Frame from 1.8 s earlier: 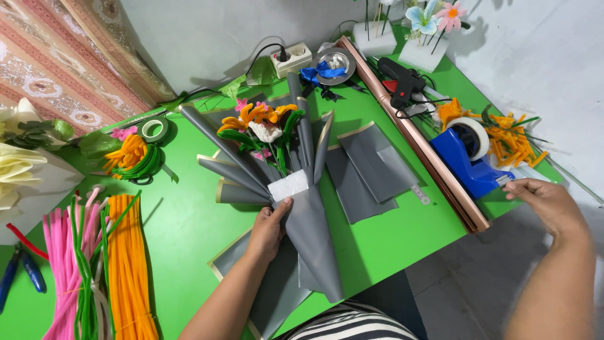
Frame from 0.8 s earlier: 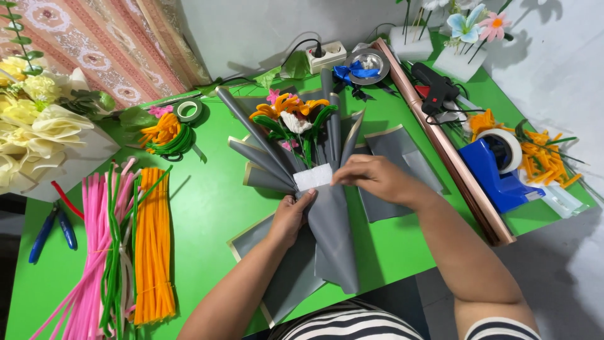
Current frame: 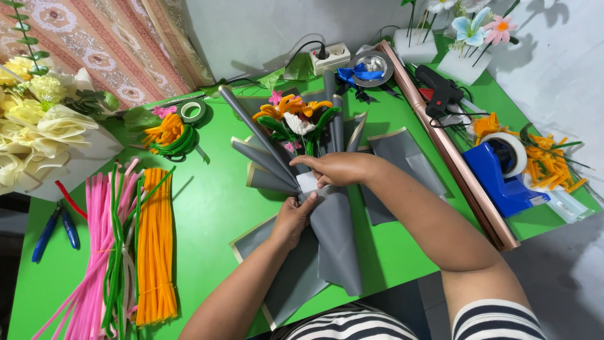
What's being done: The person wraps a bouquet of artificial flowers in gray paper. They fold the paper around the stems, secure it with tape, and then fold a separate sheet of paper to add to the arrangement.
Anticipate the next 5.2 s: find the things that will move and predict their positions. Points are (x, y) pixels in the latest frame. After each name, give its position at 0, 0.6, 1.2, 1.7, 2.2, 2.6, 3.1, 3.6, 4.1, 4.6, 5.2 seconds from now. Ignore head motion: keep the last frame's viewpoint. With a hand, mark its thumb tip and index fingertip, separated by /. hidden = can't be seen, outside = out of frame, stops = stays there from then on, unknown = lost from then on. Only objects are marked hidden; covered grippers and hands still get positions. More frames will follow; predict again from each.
flower bouquet wrapped in gray paper: (314, 177) (312, 177) (313, 178) (316, 177) (315, 174) (315, 171) (317, 169) (315, 167) (318, 164) stops
left hand: (314, 193)/(310, 199) (315, 194)/(311, 201) (315, 194)/(310, 201) (314, 196)/(309, 203) (317, 185)/(313, 196) (336, 212)/(322, 197) (334, 216)/(315, 197) (335, 227)/(317, 191) (336, 241)/(303, 191) (343, 239)/(287, 187) (339, 240)/(303, 194)
right hand: (320, 186)/(297, 161) (324, 190)/(286, 176) (322, 193)/(288, 161) (323, 153)/(323, 134) (344, 222)/(359, 208) (347, 220)/(357, 205) (342, 246)/(358, 190) (348, 233)/(359, 185) (352, 235)/(358, 190) stops

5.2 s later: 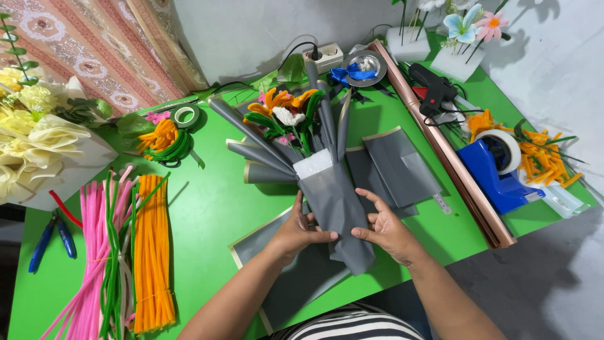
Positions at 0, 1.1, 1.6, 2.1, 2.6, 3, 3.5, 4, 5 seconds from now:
gray paper sheet with gold edges: (293, 267) (293, 267) (293, 267) (278, 273) (277, 262) (288, 255) (283, 241) (287, 247) (287, 250)
left hand: (335, 240)/(298, 195) (326, 222)/(308, 201) (279, 256)/(272, 209) (262, 259)/(253, 210) (264, 239)/(263, 210) (253, 247)/(239, 213) (246, 232)/(244, 217) (258, 228)/(263, 214) (276, 227)/(264, 222)
right hand: (349, 233)/(355, 189) (344, 209)/(351, 175) (336, 235)/(332, 214) (308, 253)/(307, 227) (297, 239)/(305, 199) (312, 235)/(318, 196) (316, 244)/(332, 196) (320, 242)/(323, 226) (308, 250)/(303, 232)

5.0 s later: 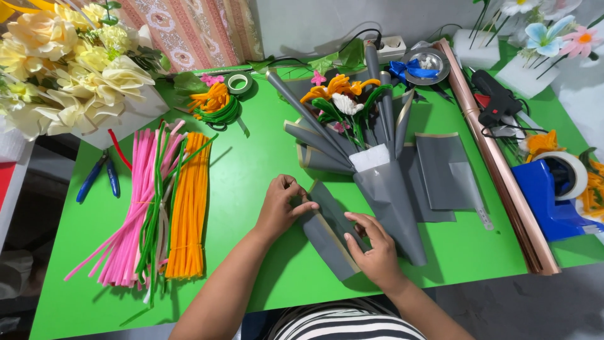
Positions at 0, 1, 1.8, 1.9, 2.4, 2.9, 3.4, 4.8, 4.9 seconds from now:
gray paper sheet with gold edges: (332, 229) (328, 239) (315, 237) (316, 240) (309, 244) stops
left hand: (317, 206)/(305, 199) (312, 216)/(304, 209) (284, 201)/(285, 207) (297, 209)/(297, 200) (307, 211)/(306, 196) (308, 210)/(321, 199) (308, 211)/(316, 196) (297, 272)/(304, 250) (296, 262)/(297, 251)
right hand: (348, 234)/(347, 215) (349, 236)/(337, 230) (357, 232)/(350, 214) (360, 231)/(349, 214) (341, 252)/(327, 241) (326, 258)/(321, 241) (328, 251)/(323, 233) stops

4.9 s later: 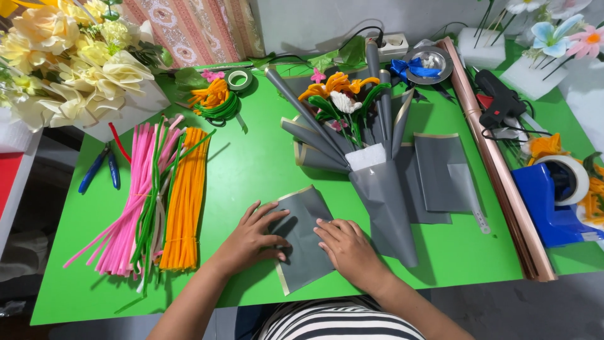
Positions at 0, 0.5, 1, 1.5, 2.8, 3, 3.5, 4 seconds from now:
left hand: (285, 258)/(288, 246) (268, 235)/(261, 195) (275, 218)/(279, 219) (299, 218)/(298, 216) (312, 235)/(306, 211) (313, 237)/(313, 206) (312, 237)/(310, 209) (308, 228)/(309, 204)

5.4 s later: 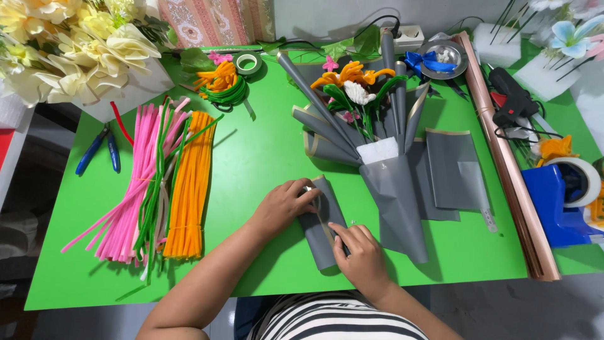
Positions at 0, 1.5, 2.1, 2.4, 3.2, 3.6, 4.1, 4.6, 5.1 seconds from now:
left hand: (316, 208)/(318, 192) (309, 208)/(318, 200) (311, 210)/(333, 199) (311, 209)/(334, 199) (310, 210)/(335, 200) (310, 210)/(335, 200) (306, 203)/(323, 192) (314, 203)/(304, 205) (307, 207)/(306, 207)
right hand: (338, 237)/(330, 224) (345, 233)/(336, 216) (347, 237)/(335, 227) (339, 234)/(336, 228) (338, 231)/(336, 218) (336, 230)/(335, 212) (329, 228)/(335, 212) (331, 225)/(335, 215) (320, 234)/(336, 215)

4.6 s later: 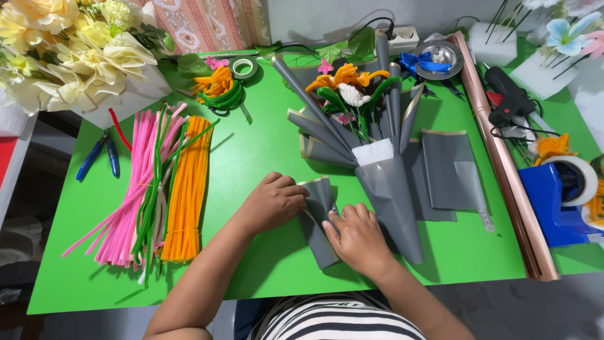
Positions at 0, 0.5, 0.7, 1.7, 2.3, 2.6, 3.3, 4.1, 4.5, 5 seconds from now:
gray paper sheet with gold edges: (318, 222) (318, 221) (318, 222) (318, 223) (318, 222) (320, 223) (320, 230) (325, 205) stops
left hand: (308, 204)/(298, 206) (302, 208)/(301, 208) (294, 207)/(304, 207) (302, 218)/(285, 196) (308, 216)/(287, 190) (308, 218)/(294, 206) (304, 222)/(305, 208) (307, 192)/(294, 195) (303, 188)/(307, 184) (308, 214)/(307, 182)
right hand: (325, 226)/(331, 216) (315, 235)/(331, 215) (313, 236)/(331, 213) (332, 218)/(335, 217) (328, 217)/(333, 204) (328, 216)/(336, 199) (327, 224)/(328, 192) (335, 199)/(348, 201) (332, 198)/(335, 189) (336, 204)/(336, 190)

